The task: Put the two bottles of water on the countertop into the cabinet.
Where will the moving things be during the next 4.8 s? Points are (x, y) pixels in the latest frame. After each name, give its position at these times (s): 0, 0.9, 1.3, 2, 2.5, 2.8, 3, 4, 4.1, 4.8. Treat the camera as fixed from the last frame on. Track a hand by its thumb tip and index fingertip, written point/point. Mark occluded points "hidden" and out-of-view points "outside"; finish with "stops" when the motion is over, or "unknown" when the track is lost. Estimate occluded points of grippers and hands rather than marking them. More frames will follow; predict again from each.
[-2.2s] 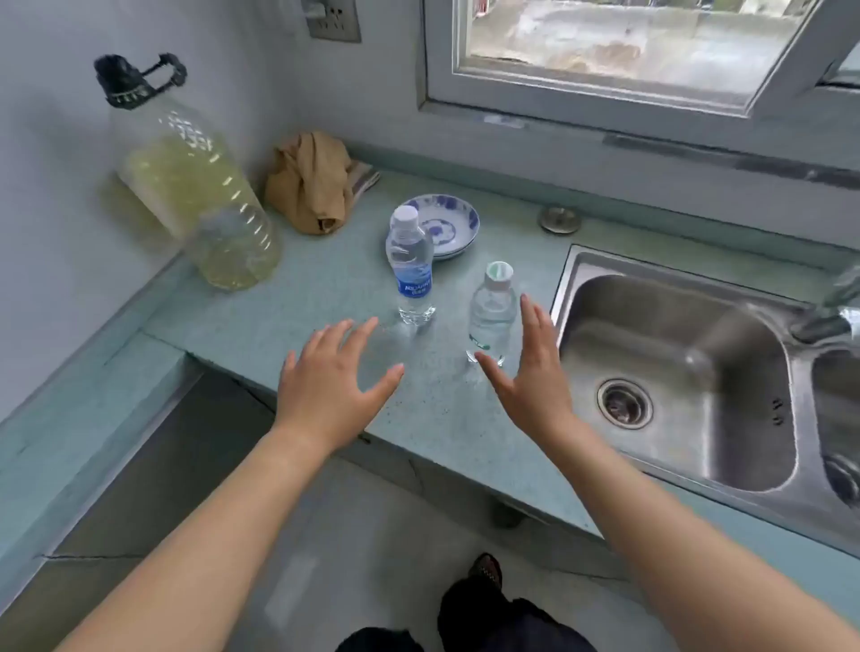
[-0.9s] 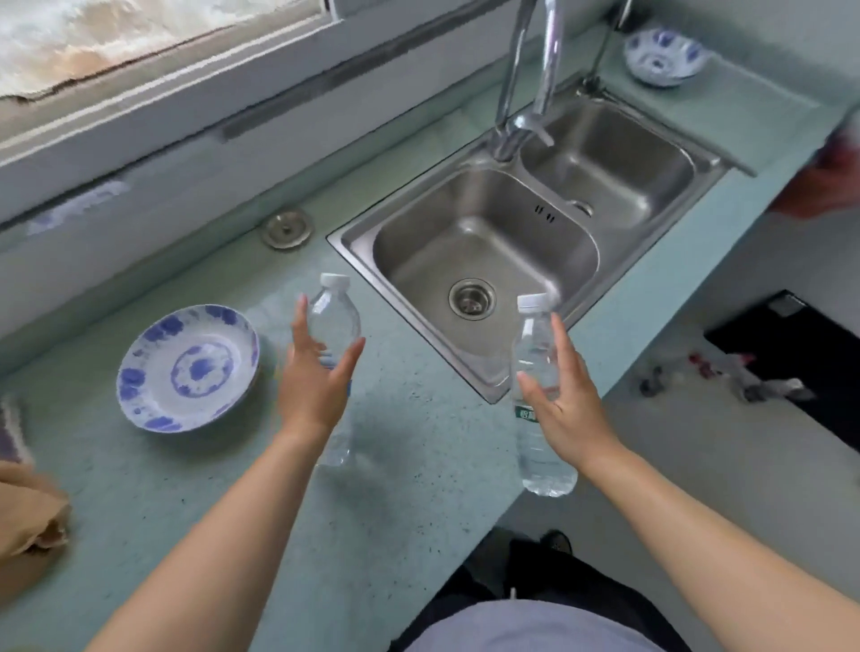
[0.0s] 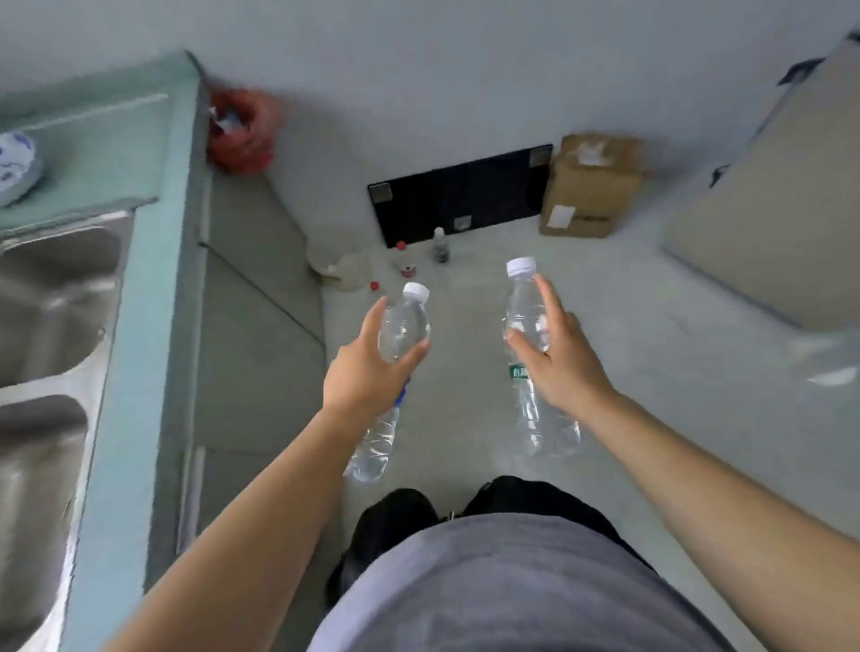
blue-label water bottle: (390, 380) (758, 280) outside outside outside outside outside outside stops
clear water bottle with white-green cap: (537, 360) outside outside outside outside outside outside outside stops
left hand: (423, 334)/(384, 293) (859, 285)/outside outside outside outside outside outside outside outside outside
right hand: (510, 325)/(538, 271) outside outside outside outside outside outside outside outside outside

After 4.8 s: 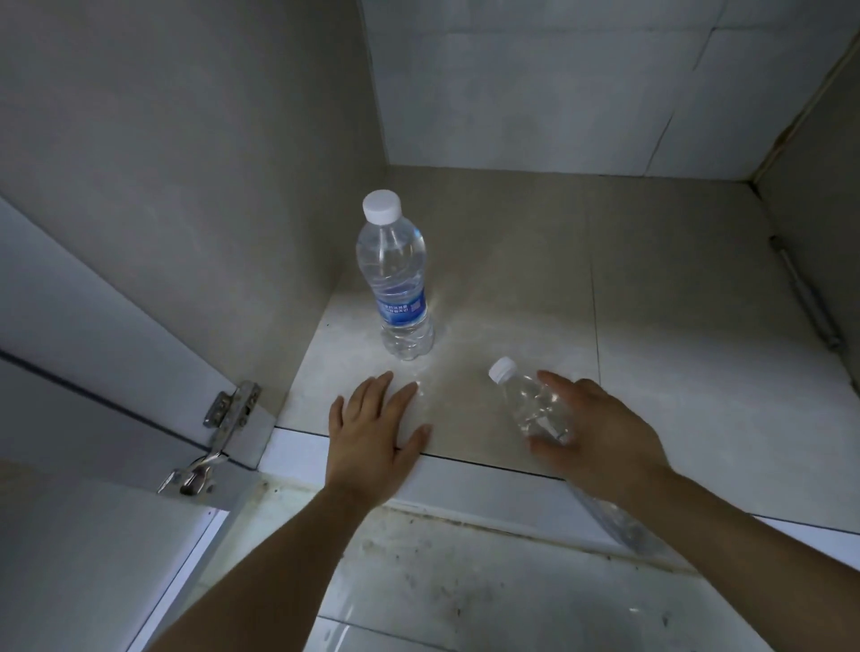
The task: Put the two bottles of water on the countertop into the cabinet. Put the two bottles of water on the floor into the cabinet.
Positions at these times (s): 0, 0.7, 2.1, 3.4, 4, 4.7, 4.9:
clear water bottle with white-green cap: (564, 446) (463, 283) hidden hidden hidden hidden hidden
right hand: (527, 428)/(537, 361) (448, 309)/(488, 237) unknown

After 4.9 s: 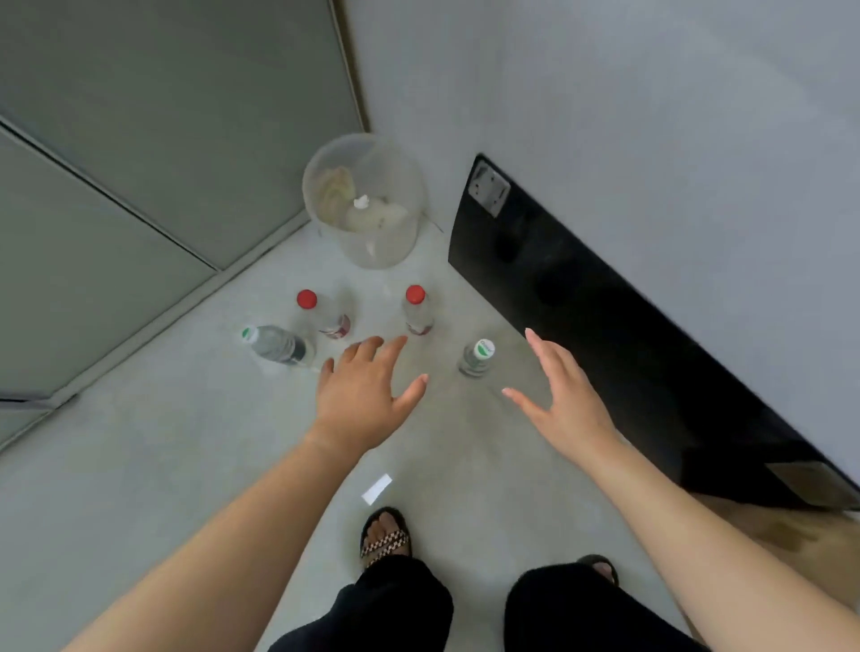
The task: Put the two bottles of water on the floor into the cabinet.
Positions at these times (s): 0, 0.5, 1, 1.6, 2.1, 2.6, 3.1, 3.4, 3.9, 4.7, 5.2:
green-label water bottle: (477, 358) (477, 357) (477, 360) (485, 371) (495, 390) (504, 398) hidden hidden hidden hidden hidden
red-cap water bottle: (418, 311) (418, 311) (418, 311) (418, 311) (438, 322) (394, 400) hidden hidden hidden hidden hidden
left hand: (424, 374)/(401, 334) (436, 389)/(427, 359) (433, 390)/(425, 364) (425, 320)/(389, 286) (456, 322)/(435, 286) (426, 372)/(387, 318) unknown
right hand: (505, 386)/(531, 324) (458, 374)/(493, 340) (461, 361)/(495, 329) (475, 362)/(500, 336) (487, 377)/(510, 349) (484, 363)/(510, 315) unknown

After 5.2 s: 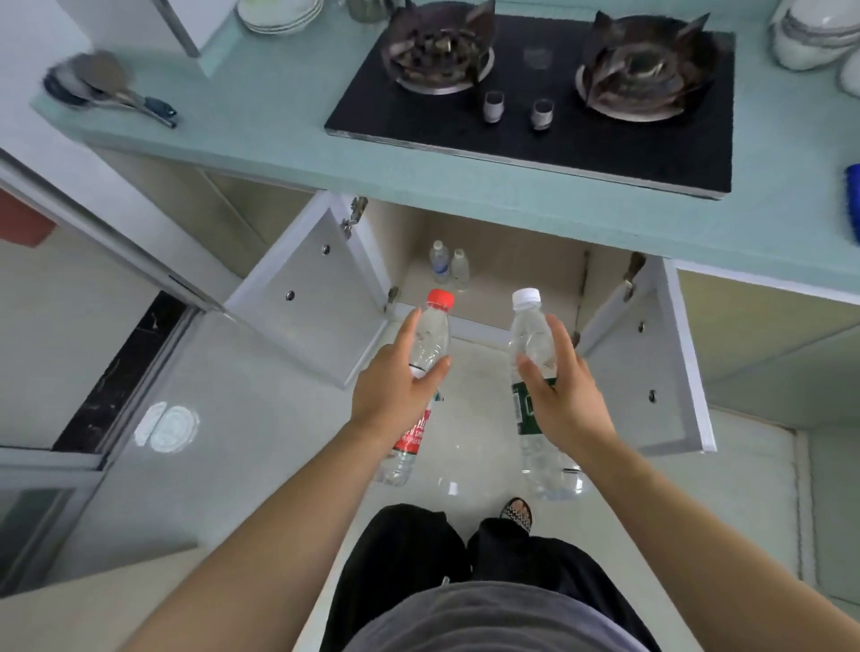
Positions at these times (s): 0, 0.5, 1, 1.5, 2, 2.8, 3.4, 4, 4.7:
green-label water bottle: (542, 394) (467, 277) (461, 293) (482, 322) (500, 324) (514, 327) (513, 328) (509, 309) (502, 281)
red-cap water bottle: (418, 386) (380, 262) (400, 286) (433, 308) (453, 309) (487, 273) stops
left hand: (449, 352)/(420, 301) (407, 249)/(387, 212) (416, 278)/(401, 252) (444, 304)/(436, 281) (464, 302)/(455, 281) (495, 277)/(485, 255) (483, 295)/(472, 273) (473, 316)/(471, 300) (472, 314)/(469, 301)
right hand: (520, 353)/(539, 311) (459, 262)/(473, 233) (448, 290)/(454, 266) (469, 315)/(471, 298) (490, 316)/(493, 300) (506, 316)/(515, 301) (507, 317)/(516, 301) (499, 304)/(509, 288) (496, 286)/(509, 272)

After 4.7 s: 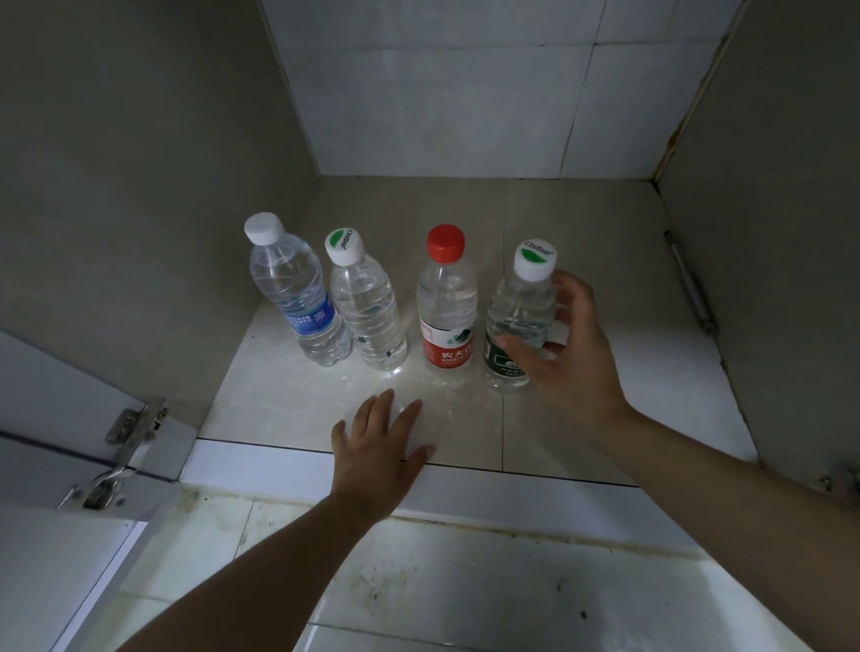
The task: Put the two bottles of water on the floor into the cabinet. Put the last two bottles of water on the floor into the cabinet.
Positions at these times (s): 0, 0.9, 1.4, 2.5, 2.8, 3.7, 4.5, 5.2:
green-label water bottle: (520, 316) (531, 330) stops
left hand: (430, 445)/(415, 397) (273, 513)/(283, 371) unknown
right hand: (496, 339)/(540, 276) (559, 550)/(597, 360) unknown

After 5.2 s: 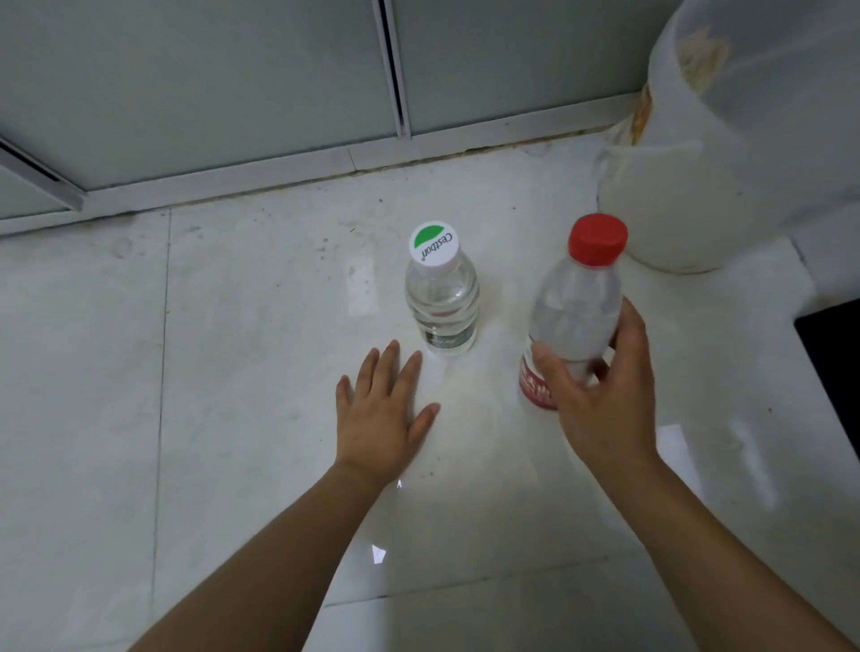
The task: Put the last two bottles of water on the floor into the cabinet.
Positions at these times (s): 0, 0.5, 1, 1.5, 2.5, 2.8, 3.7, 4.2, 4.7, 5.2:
red-cap water bottle: (571, 316) (574, 383) (622, 408) hidden hidden hidden hidden hidden hidden hidden
green-label water bottle: (442, 290) (445, 291) (499, 291) hidden hidden hidden hidden hidden hidden hidden
left hand: (433, 402)/(414, 357) (464, 330)/(429, 268) (521, 296)/(483, 257) unknown
right hand: (535, 346)/(596, 286) (556, 374)/(600, 312) (604, 383)/(649, 326) unknown

